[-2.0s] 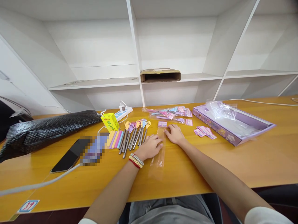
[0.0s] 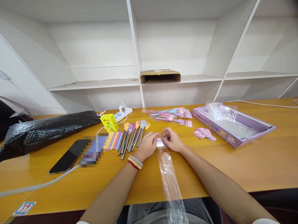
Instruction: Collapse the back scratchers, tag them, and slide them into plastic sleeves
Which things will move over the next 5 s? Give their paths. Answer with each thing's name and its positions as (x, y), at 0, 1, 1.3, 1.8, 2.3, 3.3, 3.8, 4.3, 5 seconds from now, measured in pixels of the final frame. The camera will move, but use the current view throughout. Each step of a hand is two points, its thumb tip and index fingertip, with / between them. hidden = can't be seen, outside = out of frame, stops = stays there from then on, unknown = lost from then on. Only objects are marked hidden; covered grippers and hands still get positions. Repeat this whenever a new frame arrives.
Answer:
clear plastic sleeve: (170, 180) (171, 183) (166, 183) (167, 183) (163, 182) (164, 184) (158, 180) (158, 182) (162, 187)
pink paper tag: (160, 142) (160, 141) (160, 142) (159, 139) (161, 140) (170, 126) (195, 122) (207, 132) hidden
left hand: (156, 138)/(160, 136) (157, 138)/(161, 136) (160, 140)/(162, 136) (159, 141)/(160, 132) (160, 142)/(161, 132) (160, 144)/(162, 133) (159, 145)/(163, 136) (159, 146)/(162, 135) (162, 146)/(163, 131)
right hand: (162, 140)/(162, 134) (162, 141)/(160, 137) (162, 141)/(162, 140) (161, 139)/(163, 139) (162, 138)/(164, 138) (173, 125)/(173, 127) (191, 120)/(191, 120) (208, 131)/(210, 130) (171, 137)/(168, 136)

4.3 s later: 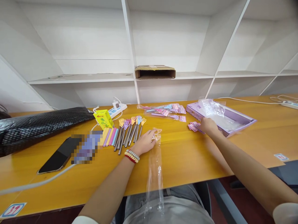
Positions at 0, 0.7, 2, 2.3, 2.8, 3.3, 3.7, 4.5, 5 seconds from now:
clear plastic sleeve: (155, 173) (159, 178) (159, 136) (157, 127) (201, 88) hidden hidden hidden hidden
left hand: (155, 140)/(158, 130) (158, 141)/(159, 126) (143, 126)/(141, 122) (148, 127)/(138, 120) (157, 137)/(155, 128) (157, 139)/(156, 132) (157, 140)/(157, 133) (157, 141)/(158, 135) (158, 142)/(158, 136)
right hand: (200, 126)/(201, 124) (166, 132)/(164, 130) (164, 149)/(165, 140) (168, 141)/(170, 137) (205, 103)/(208, 102) unknown

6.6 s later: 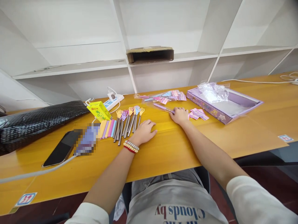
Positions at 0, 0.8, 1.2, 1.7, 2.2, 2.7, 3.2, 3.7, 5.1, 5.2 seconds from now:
purple back scratcher: (169, 111) (163, 119) (162, 121) (161, 122) (162, 121) (162, 121) (163, 122) (164, 122) (169, 122) (169, 121)
clear plastic sleeve: (170, 111) (164, 122) (164, 125) (163, 124) (165, 124) (165, 124) (165, 125) (166, 124) (173, 123) (175, 121)
pink paper tag: hidden (173, 133) (172, 137) (176, 135) (176, 135) (176, 133) (177, 135) (176, 135) (188, 126) (189, 122)
left hand: (156, 130)/(156, 125) (159, 116)/(157, 123) (163, 122)/(159, 126) (163, 123)/(160, 126) (164, 122)/(159, 126) (164, 121)/(160, 126) (164, 122)/(160, 126) (165, 122)/(160, 127) (161, 122)/(158, 118) (163, 122)/(158, 120)
right hand: (170, 113)/(174, 112) (163, 122)/(162, 114) (164, 125)/(162, 115) (165, 125)/(164, 122) (165, 123)/(168, 121) (166, 122)/(166, 119) (162, 119)/(161, 119) (165, 121)/(160, 115) (165, 115)/(162, 117) (167, 111)/(162, 117)

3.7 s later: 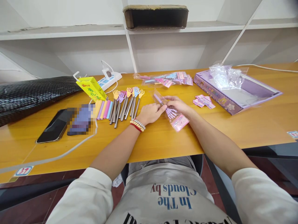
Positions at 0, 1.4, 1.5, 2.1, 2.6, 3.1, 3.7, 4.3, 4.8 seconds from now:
purple back scratcher: (165, 106) (171, 107) (171, 106) (165, 89) (166, 105) (168, 101) (167, 101) (177, 92) (177, 93)
clear plastic sleeve: (168, 110) (176, 109) (178, 107) (172, 79) (169, 95) (169, 96) (168, 96) (181, 89) (181, 89)
pink paper tag: (180, 123) (197, 113) (199, 108) (188, 59) (177, 74) (175, 75) (172, 74) (205, 71) (205, 72)
left hand: (166, 107)/(160, 112) (162, 107)/(159, 103) (163, 107)/(159, 104) (164, 102)/(158, 104) (170, 109)/(164, 113) (170, 110)/(167, 110) (169, 109)/(165, 108) (158, 106)/(159, 103) (163, 105)/(162, 102)
right hand: (166, 106)/(161, 99) (167, 99)/(163, 101) (170, 94)/(163, 102) (173, 89)/(163, 100) (162, 101)/(163, 108) (165, 96)/(164, 102) (166, 94)/(167, 101) (183, 83)/(181, 92) (183, 84)/(180, 91)

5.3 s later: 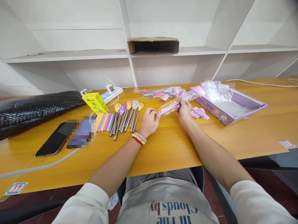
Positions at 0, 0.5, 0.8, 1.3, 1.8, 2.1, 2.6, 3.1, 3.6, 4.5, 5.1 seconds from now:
purple back scratcher: (174, 106) (173, 107) (172, 108) (173, 109) (162, 97) (165, 100) (170, 105) (174, 108) (173, 113) (170, 109) (153, 104)
clear plastic sleeve: (177, 103) (179, 102) (180, 101) (192, 99) (182, 117) (169, 133) (166, 140) (159, 140) stops
pink paper tag: (199, 91) (199, 91) (199, 91) (199, 90) (180, 90) (167, 98) (149, 109) stops
left hand: (159, 116)/(159, 115) (162, 118)/(160, 119) (161, 117)/(160, 118) (160, 116)/(160, 118) (152, 111)/(153, 118) (154, 112)/(155, 118) (159, 114)/(157, 119) (158, 114)/(160, 118) (157, 111)/(158, 112) (159, 117)/(160, 117) (156, 112)/(158, 112)
right hand: (181, 97)/(179, 103) (184, 96)/(181, 102) (185, 95)/(182, 102) (198, 96)/(197, 98) (181, 100)/(179, 101) (162, 121)/(159, 118) (159, 125)/(166, 124) (157, 119)/(155, 112) (168, 105)/(168, 106) (169, 111)/(168, 107) (159, 115)/(156, 110)

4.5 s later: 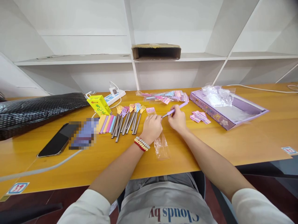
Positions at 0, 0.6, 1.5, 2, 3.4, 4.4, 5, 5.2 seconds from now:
purple back scratcher: (171, 112) (155, 107) (153, 114) (155, 115) (152, 115) stops
left hand: (161, 120)/(162, 120) (158, 115)/(160, 116) (159, 114)/(158, 114) (161, 115)/(160, 116) (157, 116)/(157, 118) stops
right hand: (170, 115)/(170, 110) (160, 118)/(158, 114) (160, 121)/(162, 123) (160, 122)/(164, 124) (160, 121)/(156, 122) (160, 122)/(156, 124) (159, 121)/(162, 126) (159, 121)/(163, 125)

